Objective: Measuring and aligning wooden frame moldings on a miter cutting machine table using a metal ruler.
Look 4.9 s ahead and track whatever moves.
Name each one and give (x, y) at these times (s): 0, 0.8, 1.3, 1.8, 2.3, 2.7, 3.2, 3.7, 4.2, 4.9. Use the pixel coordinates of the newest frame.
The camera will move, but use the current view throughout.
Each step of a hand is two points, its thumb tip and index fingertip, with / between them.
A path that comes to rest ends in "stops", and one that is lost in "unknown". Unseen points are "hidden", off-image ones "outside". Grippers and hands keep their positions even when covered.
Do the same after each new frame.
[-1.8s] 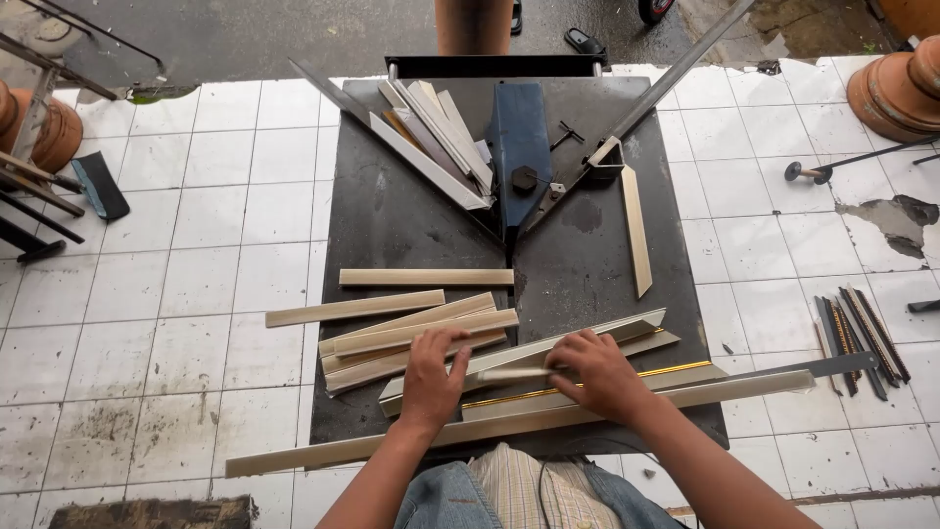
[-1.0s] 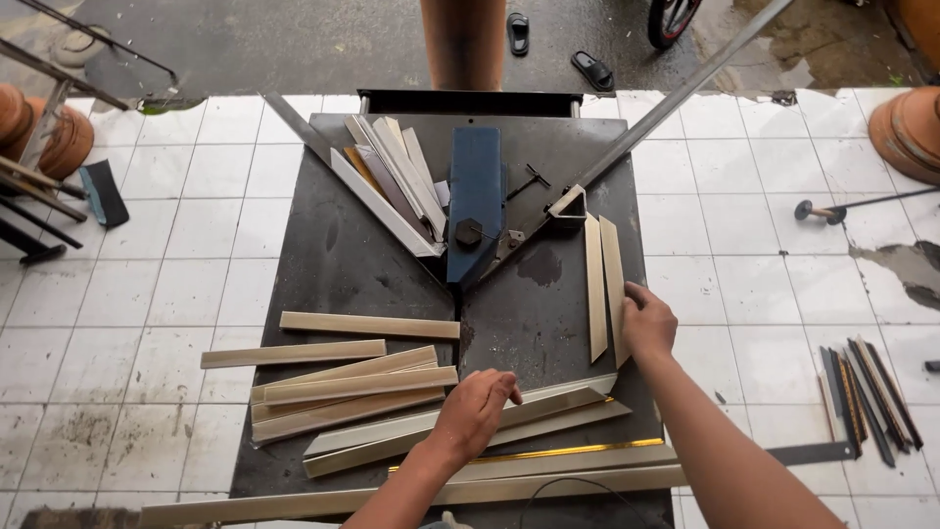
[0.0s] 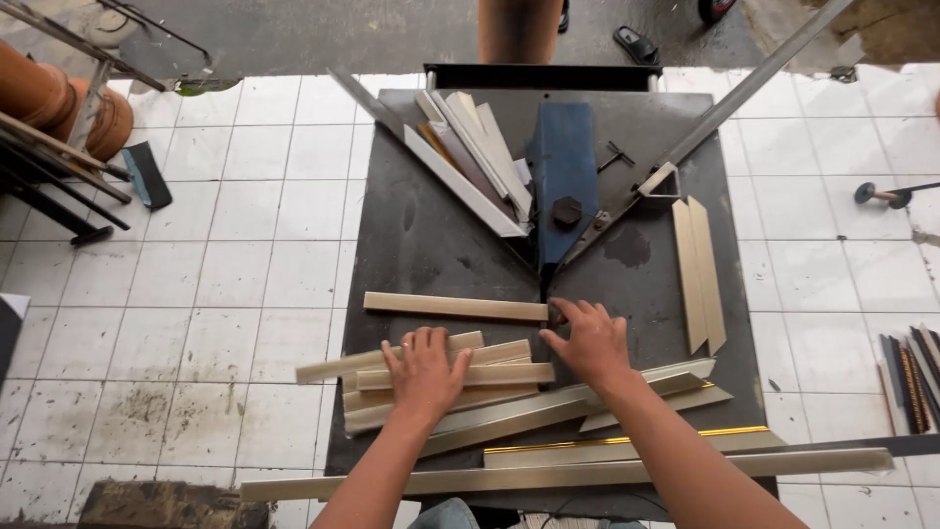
beige frame molding strip: (455, 307) (488, 242) (489, 244) (491, 246) (490, 227) (491, 227) (489, 245) (471, 282) (476, 318) (476, 334)
left hand: (467, 355)/(446, 335) (511, 310)/(500, 261) (512, 317)/(506, 266) (511, 317)/(506, 268) (504, 294)/(505, 251) (504, 293)/(506, 251) (504, 311)/(503, 265) (499, 309)/(505, 285) (529, 303)/(540, 285) (539, 313)/(542, 288)
right hand: (545, 333)/(554, 307) (584, 308)/(609, 274) (584, 308)/(609, 276) (582, 306)/(607, 275) (581, 287)/(604, 257) (580, 285)/(605, 256) (572, 308)/(594, 284) (589, 327)/(590, 320) (574, 297)/(562, 301) (560, 294)/(564, 274)

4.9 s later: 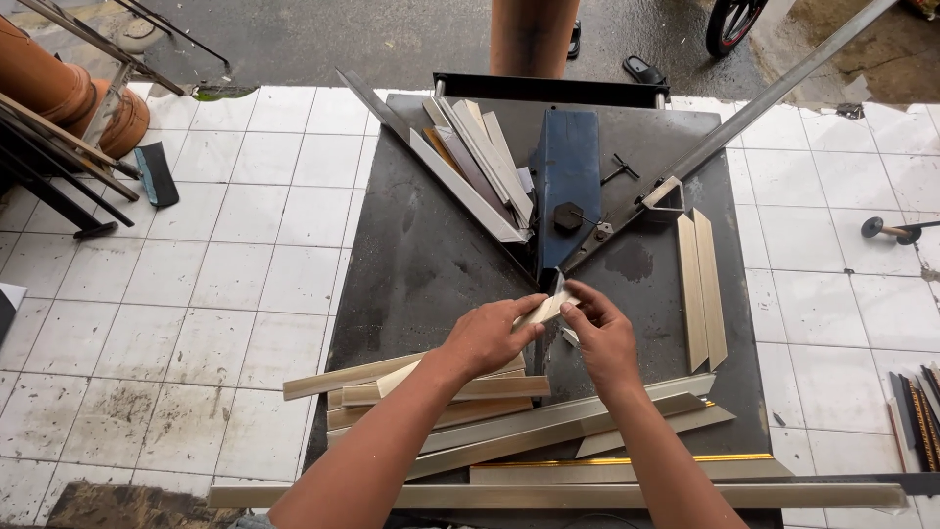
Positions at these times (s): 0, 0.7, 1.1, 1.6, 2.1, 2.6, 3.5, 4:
beige frame molding strip: (473, 344) (483, 343) (482, 338) (501, 338) (510, 335) (576, 322) (582, 281) (586, 279)
left hand: (539, 323)/(544, 297) (536, 323)/(545, 301) (536, 329)/(545, 294) (544, 321)/(555, 304) (556, 325)/(562, 305) (556, 339)/(557, 336) (485, 309)/(475, 265) (485, 309)/(475, 265)
right hand: (562, 305)/(568, 284) (604, 293)/(577, 298) (562, 343)/(570, 361) (627, 294)/(591, 311) (589, 299)/(588, 312) (644, 288)/(632, 306) (563, 318)/(579, 286) (568, 309)/(581, 280)

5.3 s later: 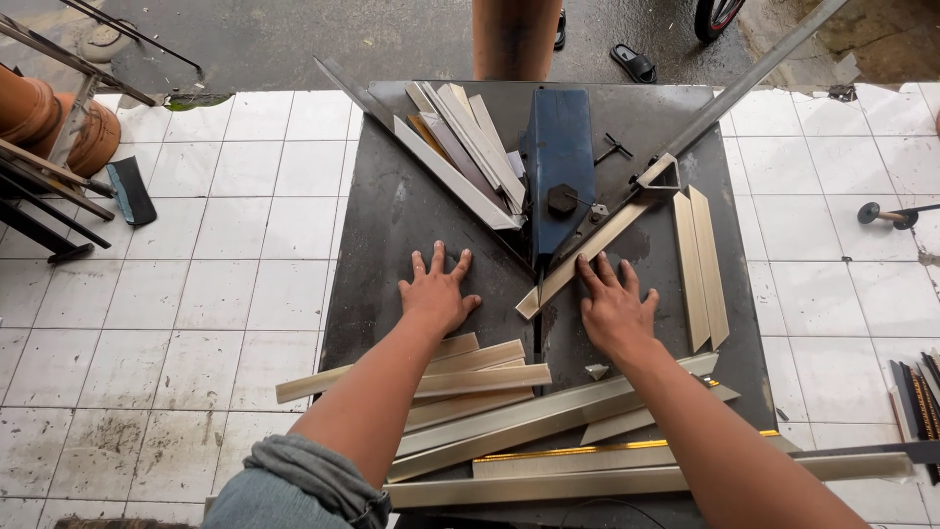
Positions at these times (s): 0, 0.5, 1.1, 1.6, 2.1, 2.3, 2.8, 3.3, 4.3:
short mitered beige molding: (708, 266) (708, 266) (708, 266) (708, 266) (708, 266) (708, 266) (708, 266) (708, 266) (652, 185)
short mitered beige molding: (690, 270) (690, 270) (690, 270) (690, 270) (690, 270) (690, 270) (690, 270) (690, 270) (631, 205)
beige frame molding strip: (589, 253) (595, 269) (588, 278) stops
small triangular molding offcut: (596, 370) (596, 370) (596, 370) (625, 405) (830, 436) (869, 408) hidden hidden hidden
small beige molding offcut: (527, 304) (527, 304) (509, 348) (627, 406) (883, 431) (928, 396) hidden hidden hidden
left hand: (478, 299)/(466, 254) (478, 316)/(466, 271) (515, 356)/(496, 343) (619, 419)/(603, 409) (781, 403)/(768, 485) (850, 384)/(862, 437) (775, 337)/(793, 370) (710, 366)/(707, 421) (568, 388)/(551, 423)
right hand: (591, 300)/(582, 259) (592, 323)/(583, 276) (577, 357)/(588, 328) (637, 384)/(616, 372) (859, 395)/(836, 396) (893, 382)/(870, 368) (773, 274)/(730, 293) (850, 305)/(828, 294) (616, 244)/(637, 236)

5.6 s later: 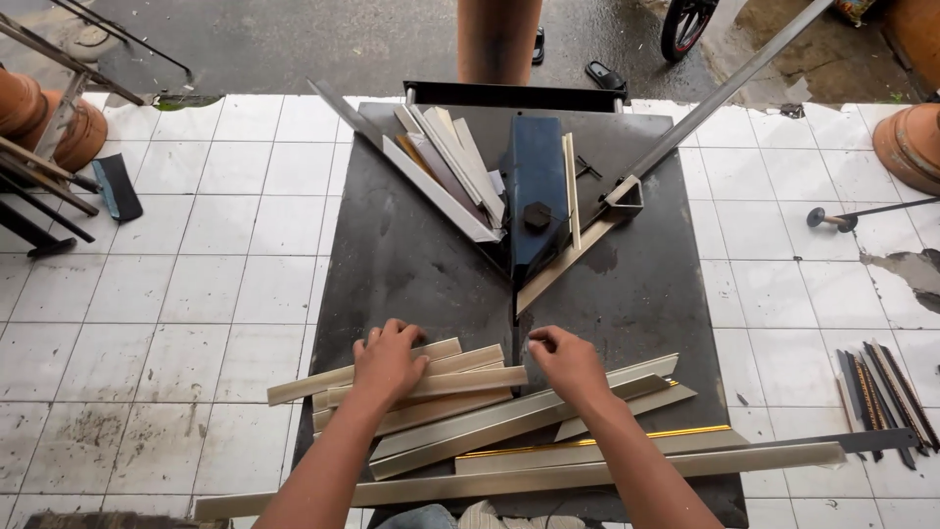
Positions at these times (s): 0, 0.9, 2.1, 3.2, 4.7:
beige frame molding strip: (567, 262) (596, 270) (640, 357) (638, 349) (638, 349)
long mitered silver molding: (524, 404) (524, 404) (524, 404) (529, 404) (546, 427)
long mitered champagne molding: (520, 425) (520, 425) (520, 425) (519, 420) (535, 445)
left hand: (422, 359)/(420, 338) (495, 359)/(493, 340) (458, 392)/(463, 372) (487, 437)/(477, 416) (492, 465)/(491, 431)
right hand: (534, 344)/(534, 336) (557, 317)/(589, 304) (596, 354)/(587, 348) (538, 430)/(527, 402) (589, 451)/(576, 420)

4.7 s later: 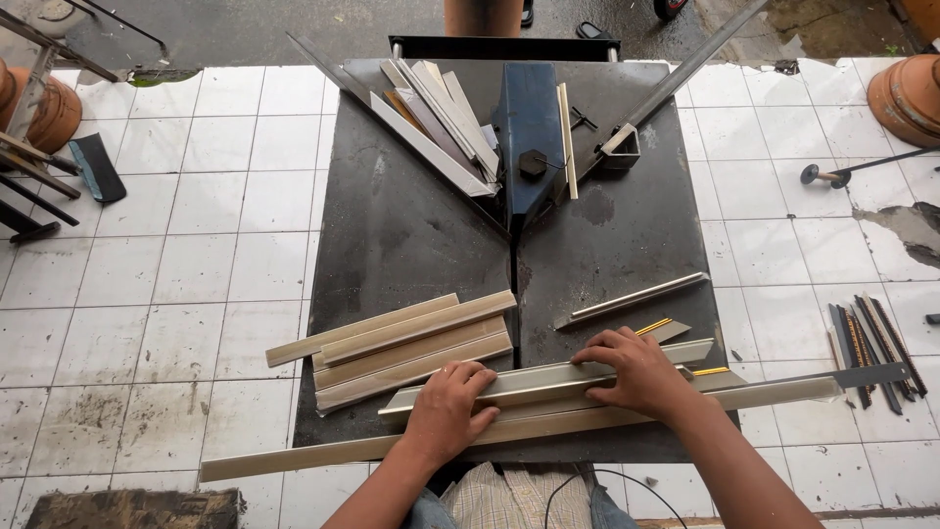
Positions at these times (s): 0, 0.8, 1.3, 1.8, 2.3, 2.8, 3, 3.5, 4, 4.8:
beige frame molding strip: (419, 326) (427, 328) (463, 209) (467, 196) (461, 191) (461, 193) (461, 192) (460, 157) (460, 188) (447, 240)
left hand: (495, 412)/(493, 379) (434, 338)/(441, 315) (463, 292)/(474, 256) (471, 276)/(483, 229) (471, 278)/(479, 225) (470, 277)/(479, 226) (468, 274)/(479, 226) (469, 233)/(477, 191) (470, 265)/(479, 219) (463, 267)/(476, 253)
right hand: (590, 395)/(576, 366) (515, 318)/(504, 292) (535, 271)/(543, 252) (553, 262)/(578, 235) (551, 262)/(577, 234) unknown

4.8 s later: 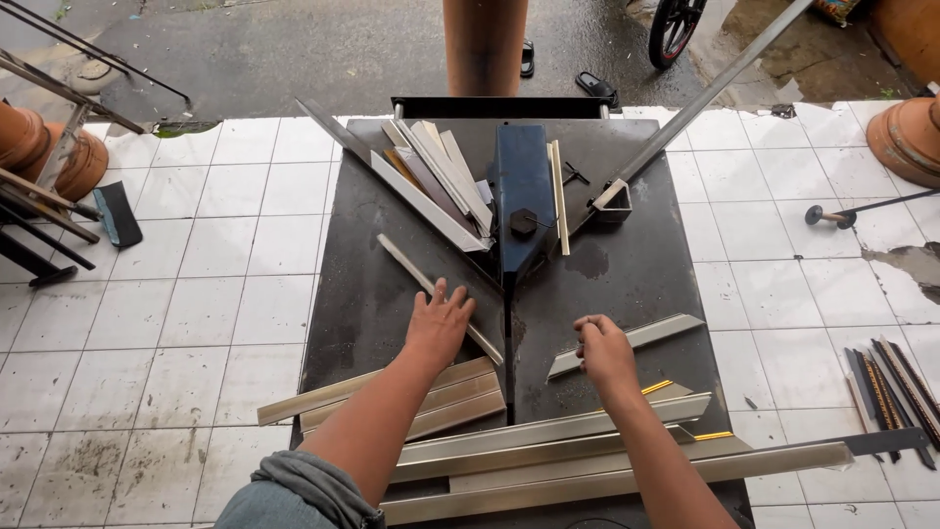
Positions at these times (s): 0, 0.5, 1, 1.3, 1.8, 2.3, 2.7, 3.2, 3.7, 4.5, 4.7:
beige frame molding strip: (439, 298) (494, 340) (566, 365) (607, 338) (567, 323) (589, 315) (551, 277) (542, 274) (544, 274) (545, 245) (547, 259)
left hand: (455, 324)/(469, 310) (509, 332)/(554, 324) (559, 389)/(530, 382) (593, 375)/(581, 362) (544, 375)/(536, 338) (551, 363)/(548, 319) (443, 322)/(439, 287) (423, 325)/(440, 291) (424, 323)/(439, 290) (427, 294)/(442, 258) (431, 310)/(441, 273)
right hand: (584, 332)/(574, 329) (611, 335)/(600, 351) (673, 320)/(648, 320) (704, 312)/(692, 305) (642, 329)/(625, 332) (579, 311)/(587, 330) (567, 289)/(594, 269) (525, 305)/(540, 281) (541, 307)/(542, 275) (556, 283)/(542, 249) (556, 300)/(542, 264)

